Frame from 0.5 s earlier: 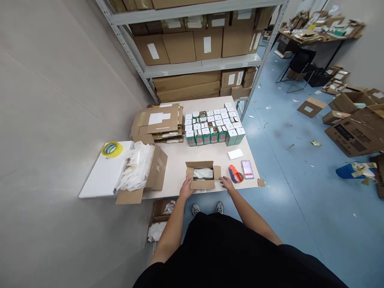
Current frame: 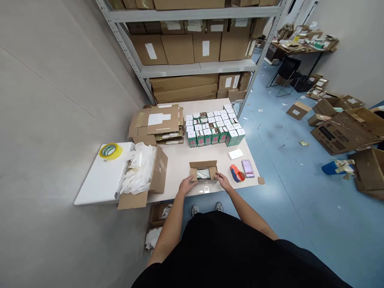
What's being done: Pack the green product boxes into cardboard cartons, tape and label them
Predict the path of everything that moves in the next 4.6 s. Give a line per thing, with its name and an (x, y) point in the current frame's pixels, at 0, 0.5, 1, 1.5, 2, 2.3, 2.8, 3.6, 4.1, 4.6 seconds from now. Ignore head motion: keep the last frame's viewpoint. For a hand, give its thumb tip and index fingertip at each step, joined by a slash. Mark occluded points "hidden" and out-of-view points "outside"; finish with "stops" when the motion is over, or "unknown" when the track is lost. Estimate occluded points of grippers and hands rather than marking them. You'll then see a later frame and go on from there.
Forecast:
small cardboard carton: (203, 174) (203, 174) (202, 174) (213, 171) (212, 170) (213, 171) (211, 173) stops
orange and blue tape dispenser: (237, 174) (237, 174) (237, 174) (233, 169) (233, 173) (232, 176) (217, 164) (217, 171) stops
left hand: (197, 182)/(195, 177) (197, 177)/(194, 163) (196, 181)/(197, 174) (208, 179)/(206, 172) (208, 184)/(204, 172) (209, 186)/(205, 172) (210, 185)/(206, 172) (217, 164)/(216, 163) (212, 162)/(212, 163) (198, 159)/(199, 160)
right hand: (215, 177)/(214, 174) (213, 180)/(217, 172) (215, 178)/(219, 170) (234, 170)/(236, 163) (234, 180)/(235, 172) (234, 180)/(235, 177) (221, 169)/(220, 168) (219, 179)/(218, 175) (218, 174)/(217, 173) (221, 171)/(218, 169)

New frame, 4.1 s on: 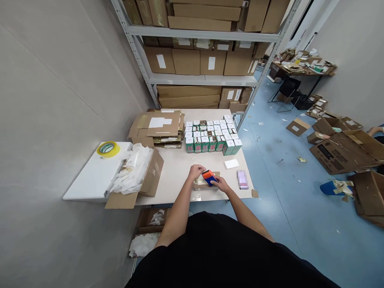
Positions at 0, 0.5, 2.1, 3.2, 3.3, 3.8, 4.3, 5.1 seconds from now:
small cardboard carton: (203, 181) (203, 181) hidden (208, 179) (209, 179) (211, 179) (193, 178) (206, 180)
orange and blue tape dispenser: (209, 178) (211, 177) (204, 178) (211, 177) (214, 177) (237, 178) (202, 173) (207, 172)
left hand: (205, 169)/(206, 170) (193, 164)/(193, 166) unknown
right hand: (211, 181)/(211, 180) (214, 179)/(211, 176) (206, 177)/(210, 177) (210, 176)/(217, 177) (213, 176)/(220, 177) (238, 177)/(243, 179) (203, 171)/(210, 174) (207, 171)/(212, 172)

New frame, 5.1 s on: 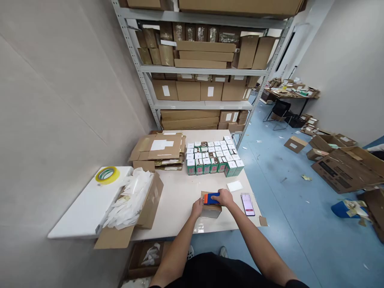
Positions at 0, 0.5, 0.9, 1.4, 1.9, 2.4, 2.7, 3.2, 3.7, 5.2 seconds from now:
small cardboard carton: (211, 206) (212, 203) (199, 202) (194, 205) (207, 205) (210, 205) (208, 203) (196, 200) (188, 205) (195, 202)
orange and blue tape dispenser: (211, 198) (241, 206) (212, 203) (196, 204) (214, 205) (236, 206) (235, 203) (207, 194) (186, 198) (229, 204)
left hand: (202, 197)/(206, 202) (204, 196)/(206, 199) (186, 196)/(187, 199) (184, 199)/(184, 196) (197, 200)/(198, 204) (198, 199)/(198, 203) (196, 199)/(197, 202) (183, 198)/(182, 199) (178, 195)/(181, 195) (185, 199)/(187, 198)
right hand: (211, 197)/(217, 198) (242, 205)/(247, 208) (215, 202)/(220, 205) (196, 202)/(202, 202) (214, 203)/(220, 203) (236, 205)/(242, 206) (235, 202)/(241, 202) (208, 191)/(214, 194) (184, 197)/(192, 196) (230, 212)/(228, 209)

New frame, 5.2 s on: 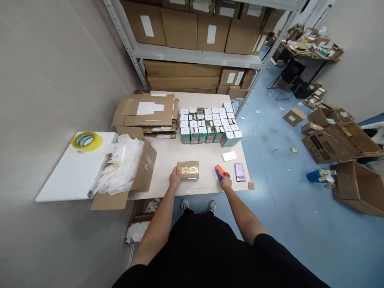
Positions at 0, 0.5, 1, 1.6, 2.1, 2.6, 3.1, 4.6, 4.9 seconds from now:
small cardboard carton: (188, 170) (192, 169) (197, 164) stops
white adhesive label: (229, 156) (229, 156) (229, 156) (229, 156) (225, 154) (226, 153) (218, 154) (172, 153) (178, 151)
left hand: (178, 168)/(180, 167) (187, 166)/(185, 166) (192, 172)/(187, 164) (217, 153)/(216, 148) (223, 155)/(221, 155) (220, 151)/(220, 152) (211, 152)/(210, 152) (174, 160)/(175, 161) (180, 159)/(180, 159)
right hand: (222, 179)/(220, 177) (198, 168)/(201, 169) (203, 177)/(205, 170) (230, 157)/(231, 151) (229, 165)/(227, 157) (233, 155)/(230, 149) (224, 154)/(224, 155) (183, 164)/(184, 165) (189, 163)/(190, 164)

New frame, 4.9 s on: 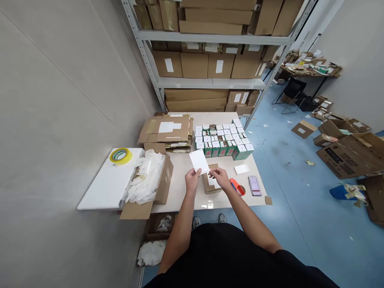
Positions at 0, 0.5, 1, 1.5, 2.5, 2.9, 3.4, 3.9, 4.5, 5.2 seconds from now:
white adhesive label: (199, 162) (209, 163) (219, 163) (235, 174) (226, 178) (173, 201) (94, 283) outside (111, 275) (188, 193)
label backing paper: hidden hidden hidden hidden hidden (191, 195) (136, 244) (146, 242) hidden hidden
left hand: (201, 169)/(201, 169) (212, 169)/(210, 170) (222, 170)/(218, 169) (241, 174)/(237, 170) (223, 177)/(222, 181) (165, 207)/(168, 206) outside outside (117, 280)/(109, 280) (196, 203)/(185, 202)
right hand: (210, 172)/(210, 173) (220, 171)/(218, 173) (230, 172)/(229, 173) (241, 172)/(238, 174) (231, 174)/(230, 175) (200, 192)/(204, 193) (135, 240)/(143, 234) (143, 241)/(145, 238) (125, 261)/(135, 266) (192, 196)/(193, 199)

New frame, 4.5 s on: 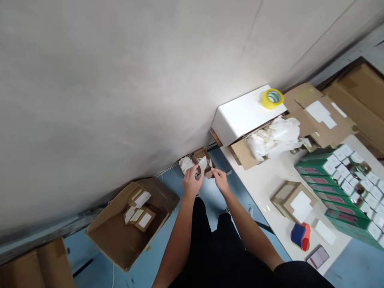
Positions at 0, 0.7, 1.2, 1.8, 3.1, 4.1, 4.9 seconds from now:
small cardboard carton: (295, 202) (295, 202) (295, 202) (295, 202) (295, 202) (296, 195) (289, 182)
white adhesive label: (202, 166) (316, 202) (326, 205) (293, 198) (290, 197) (297, 202) hidden
left hand: (202, 172)/(199, 166) (306, 216)/(303, 203) (317, 208)/(308, 201) (285, 197)/(285, 192) (282, 196)/(282, 192) (293, 205)/(299, 200) (290, 193)/(285, 181)
right hand: (211, 168)/(210, 177) (326, 215)/(313, 212) (325, 214)/(318, 215) (292, 206)/(296, 207) (290, 206)/(292, 204) (301, 216)/(299, 215) (293, 195)/(293, 190)

